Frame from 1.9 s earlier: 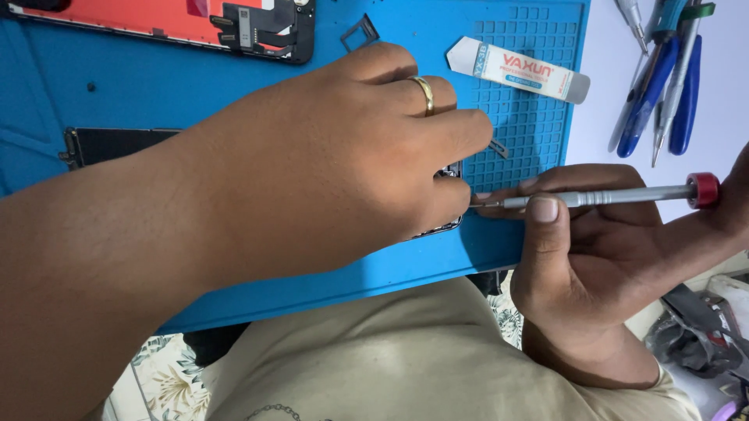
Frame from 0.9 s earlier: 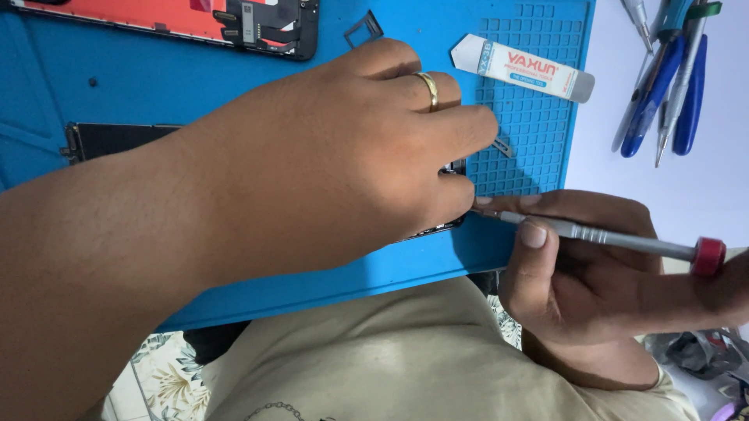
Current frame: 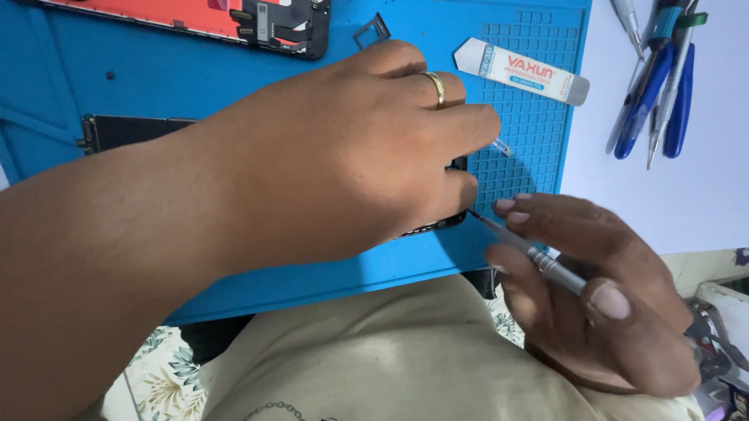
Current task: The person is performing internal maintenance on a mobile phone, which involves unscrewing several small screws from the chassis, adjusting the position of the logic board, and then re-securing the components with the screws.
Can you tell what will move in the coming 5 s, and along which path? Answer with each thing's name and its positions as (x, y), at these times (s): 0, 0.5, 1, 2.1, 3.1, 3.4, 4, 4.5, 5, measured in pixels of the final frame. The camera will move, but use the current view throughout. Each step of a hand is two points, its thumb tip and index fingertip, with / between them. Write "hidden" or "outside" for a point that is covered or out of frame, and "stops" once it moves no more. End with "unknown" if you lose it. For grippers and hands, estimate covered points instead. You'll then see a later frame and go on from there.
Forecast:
silver precision screwdriver with red cap: (548, 265) (565, 254) (565, 256) (580, 247) (550, 235) (545, 239) (550, 235) stops
left hand: (433, 169)/(399, 195) (430, 165)/(411, 184) (434, 172)/(412, 185) (428, 160)/(420, 180) (434, 171)/(421, 181) (434, 173)/(414, 184) (435, 173)/(427, 172) (432, 178)/(424, 179) (422, 205)/(433, 175)
right hand: (514, 275)/(617, 298) (572, 257)/(538, 219) (504, 253)/(503, 195) (512, 229)/(514, 189) (502, 231)/(627, 262) (501, 236)/(614, 264) (513, 242)/(613, 249) (520, 247)/(613, 243) (510, 248)/(626, 244)

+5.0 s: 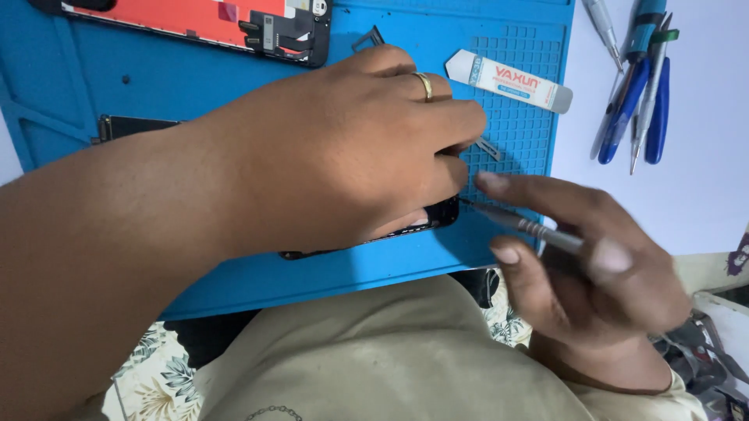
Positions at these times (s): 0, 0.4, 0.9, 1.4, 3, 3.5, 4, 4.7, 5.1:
silver precision screwdriver with red cap: (538, 232) (626, 202) (637, 156) (645, 145) (641, 142) (554, 103) (498, 96) stops
opened black phone chassis with battery: (424, 220) (423, 221) (369, 199) stops
black phone logic board: (150, 126) (150, 126) (150, 126) (150, 126) (150, 126) (150, 126) (195, 138) (329, 210) (357, 167)
left hand: (420, 208)/(430, 180) (429, 194)/(420, 183) (416, 73)/(383, 57) (389, 58)/(386, 43) unknown
right hand: (502, 247)/(602, 236) (593, 203)/(697, 204) (614, 152)/outside (602, 140)/outside (576, 138)/(724, 53) (531, 112)/(553, 64) (535, 110)/(570, 58) (391, 216)/(386, 192) (408, 173)/(393, 137)

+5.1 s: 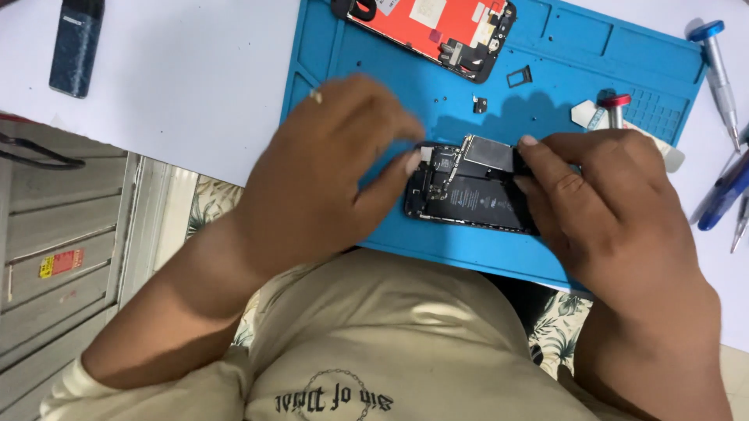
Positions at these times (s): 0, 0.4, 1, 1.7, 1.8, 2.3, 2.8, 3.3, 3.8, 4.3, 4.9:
black phone logic board: (491, 157) (474, 158) (476, 156) (468, 158) (469, 159) (469, 149) (467, 151) (464, 152) (460, 155) (465, 152) (468, 150)
left hand: (415, 155)/(413, 141) (398, 167)/(411, 168) (426, 208)/(401, 198) (416, 183)/(394, 190) (420, 185)/(396, 188) (425, 196)/(425, 156) stops
right hand: (526, 174)/(528, 141) (511, 194)/(512, 153) (504, 198)/(502, 163) (503, 199)/(500, 161) (502, 199)/(497, 166) (506, 202)/(497, 160) (497, 194)/(494, 157) (499, 190)/(495, 158) (497, 192)/(492, 159) (503, 192)/(489, 159) (512, 191)/(491, 159)

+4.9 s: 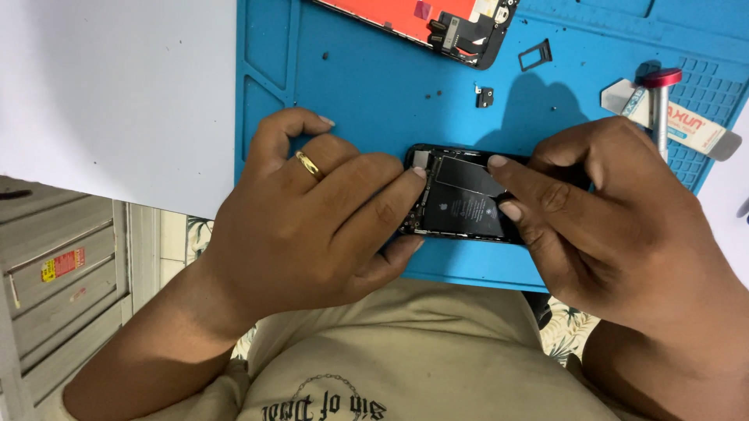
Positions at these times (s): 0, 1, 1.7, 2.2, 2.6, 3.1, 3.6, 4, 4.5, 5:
right hand: (527, 203)/(501, 167) (513, 202)/(505, 162) (511, 199)/(507, 162) (510, 203)/(507, 163) (509, 205)/(506, 162) (511, 199)/(509, 158) (510, 201)/(507, 162) (510, 191)/(504, 156) (507, 193)/(505, 153) (506, 181)/(504, 155)

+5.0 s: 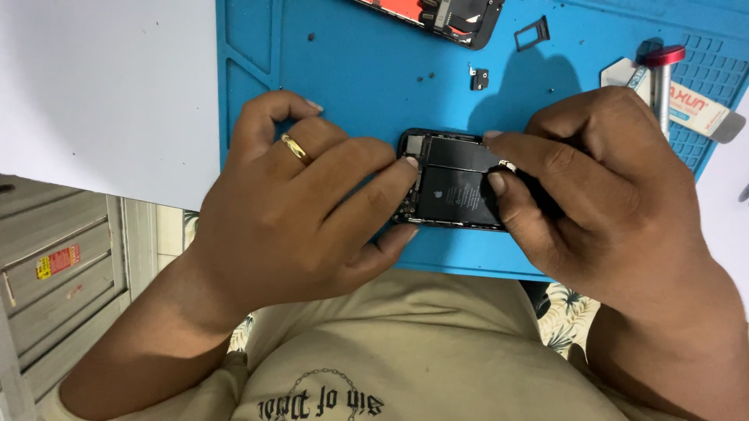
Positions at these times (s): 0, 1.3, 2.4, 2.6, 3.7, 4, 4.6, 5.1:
silver precision screwdriver with red cap: (661, 123) (661, 123) (661, 123) (661, 123) (641, 225) (637, 229) (625, 233) (664, 222)
left hand: (411, 203)/(405, 168) (404, 193)/(408, 200) (409, 211)/(411, 204) (411, 220)/(432, 193) (414, 218)/(449, 173) (415, 219)/(449, 171) (417, 221)/(449, 164) (416, 218)/(448, 163)
right hand: (501, 167)/(499, 139) (509, 168)/(504, 144) (721, 150)/(732, 141) (674, 157)/(700, 141) (606, 220)/(655, 216) (603, 224)/(654, 223) (598, 238)/(640, 246) (644, 230)/(694, 223)

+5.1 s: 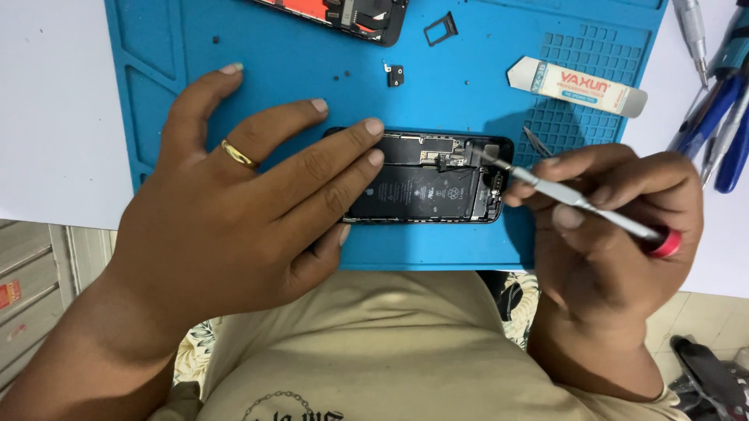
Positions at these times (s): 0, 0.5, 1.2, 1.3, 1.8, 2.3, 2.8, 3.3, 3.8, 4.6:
silver precision screwdriver with red cap: (576, 200) (598, 180) (607, 175) (608, 175) (587, 172) (576, 160) (571, 146) (581, 169) (553, 240) (545, 228)
left hand: (349, 216)/(375, 159) (350, 220)/(384, 162) (353, 225)/(390, 163) (353, 224)/(391, 164) (370, 241)/(383, 177) (361, 244)/(380, 182) (360, 242)/(383, 178) (355, 238)/(380, 177) (356, 237)/(380, 176) (361, 234)/(378, 175)
right hand: (562, 210)/(605, 199) (580, 187)/(620, 174) (599, 189)/(637, 166) (605, 190)/(638, 169) (580, 181)/(612, 168) (563, 177)/(583, 161) (567, 159)/(590, 119) (564, 178)/(614, 166) (565, 262)/(532, 211) (542, 204)/(544, 207)

